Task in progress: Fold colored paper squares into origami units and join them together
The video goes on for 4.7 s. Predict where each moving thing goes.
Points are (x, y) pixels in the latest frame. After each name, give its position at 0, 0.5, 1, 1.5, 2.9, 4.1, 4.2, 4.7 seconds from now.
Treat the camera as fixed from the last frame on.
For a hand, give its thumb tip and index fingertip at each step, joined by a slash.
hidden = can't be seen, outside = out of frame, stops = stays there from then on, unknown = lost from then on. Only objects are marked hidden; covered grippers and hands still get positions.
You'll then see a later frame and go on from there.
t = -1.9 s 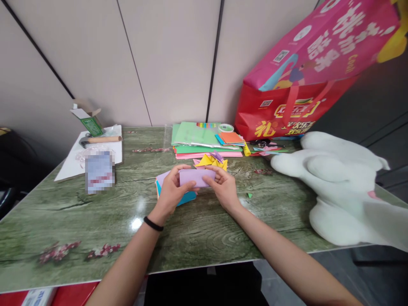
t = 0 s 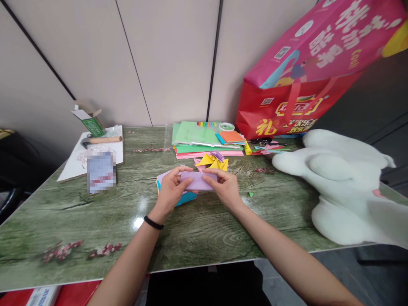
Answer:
left hand: (196, 180)/(192, 170) (195, 177)/(192, 170) (189, 173)/(190, 169) (185, 173)/(190, 170) (185, 174)/(191, 173) (185, 173)/(190, 173) (185, 174)/(192, 174) (199, 179)/(195, 173)

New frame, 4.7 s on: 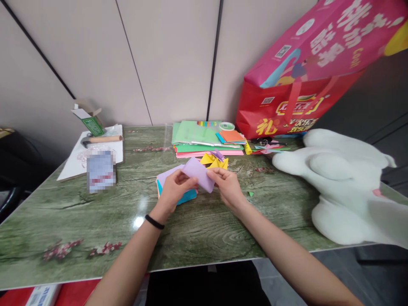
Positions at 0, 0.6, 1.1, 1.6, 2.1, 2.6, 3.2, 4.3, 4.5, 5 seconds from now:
left hand: (199, 179)/(195, 172) (203, 184)/(199, 181) (196, 179)/(193, 176) (195, 178)/(190, 179) (191, 175)/(188, 174) (188, 173)/(185, 176) (207, 186)/(203, 191) (212, 189)/(208, 197) (212, 188)/(209, 196) (198, 182)/(197, 182)

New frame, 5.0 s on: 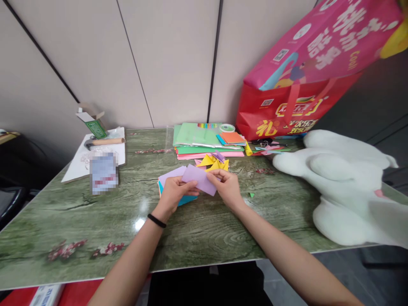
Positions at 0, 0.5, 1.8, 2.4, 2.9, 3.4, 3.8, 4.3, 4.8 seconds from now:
lavender paper square: (200, 179) (201, 181) (188, 170) (198, 174) (202, 170) (198, 173) (201, 173) (202, 172) (196, 171)
left hand: (200, 183)/(198, 183) (203, 188)/(199, 183) (193, 176)/(186, 174) (196, 182)/(185, 175) (187, 170)/(186, 168) (191, 174)/(191, 177) (197, 178)/(198, 179) (193, 174)/(195, 175) (192, 174)/(196, 172)
right hand: (207, 175)/(207, 177) (209, 176)/(207, 178) (215, 167)/(220, 161) (203, 180)/(207, 167) (205, 177)/(211, 165) (204, 178)/(210, 161) (207, 179)/(202, 167) (207, 181)/(199, 179) (197, 190)/(197, 190)

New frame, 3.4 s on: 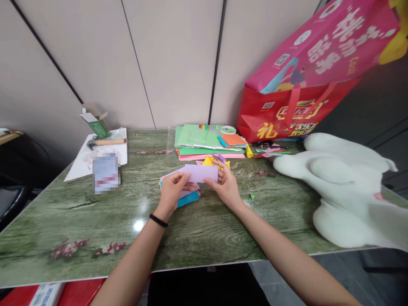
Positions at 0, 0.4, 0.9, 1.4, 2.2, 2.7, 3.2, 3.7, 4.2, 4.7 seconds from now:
lavender paper square: (200, 173) (203, 174) (203, 173) (198, 172) (204, 174) (205, 177) (204, 178) (205, 181) stops
left hand: (193, 174)/(193, 177) (199, 178)/(199, 180) (195, 174)/(197, 175) (195, 175)/(197, 173) (202, 184)/(198, 170) (202, 185)/(196, 172) (199, 181)/(195, 172) (199, 181)/(195, 175) stops
right hand: (206, 179)/(212, 162) (209, 179)/(204, 168) (208, 181)/(201, 179) (198, 190)/(199, 190) (201, 183)/(209, 170) (203, 182)/(206, 176) (205, 182)/(205, 180) (204, 181)/(220, 160) (200, 187)/(203, 173) (202, 185)/(206, 175)

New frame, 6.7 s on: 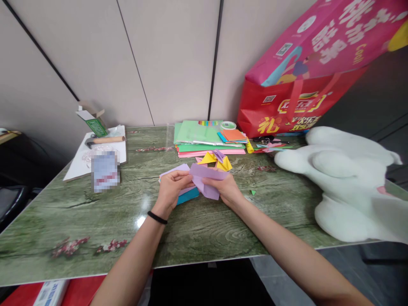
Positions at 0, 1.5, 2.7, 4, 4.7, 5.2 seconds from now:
lavender paper square: (208, 180) (209, 179) (210, 176) (200, 188) (198, 190) (199, 192)
left hand: (195, 176)/(192, 174) (210, 184)/(208, 194) (213, 187)/(210, 194) (194, 175)/(190, 187) (197, 175)/(193, 185) (200, 177)/(196, 188)
right hand: (202, 180)/(206, 171) (205, 178)/(208, 170) (206, 177)/(210, 171) (202, 184)/(203, 176) (202, 181)/(196, 173) (201, 181)/(201, 174)

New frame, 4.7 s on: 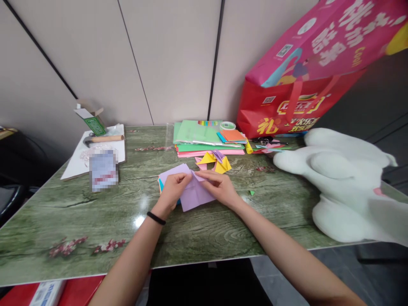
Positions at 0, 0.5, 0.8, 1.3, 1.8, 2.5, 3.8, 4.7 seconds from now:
lavender paper square: (197, 190) (199, 192) (200, 193) (201, 194) (200, 194) (200, 195) (201, 197) (202, 200)
left hand: (196, 175)/(192, 186) (199, 177)/(195, 188) (203, 183)/(193, 192) (204, 185)/(198, 192) (205, 184)/(191, 193) (205, 186)/(195, 194) (206, 191)/(194, 198) (207, 187)/(190, 196)
right hand: (201, 181)/(195, 174) (200, 181)/(200, 175) (200, 182)/(201, 176) (200, 184)/(202, 179) (199, 183)/(202, 180) (199, 184)/(202, 180) (200, 180)/(200, 182) (200, 181)/(200, 184)

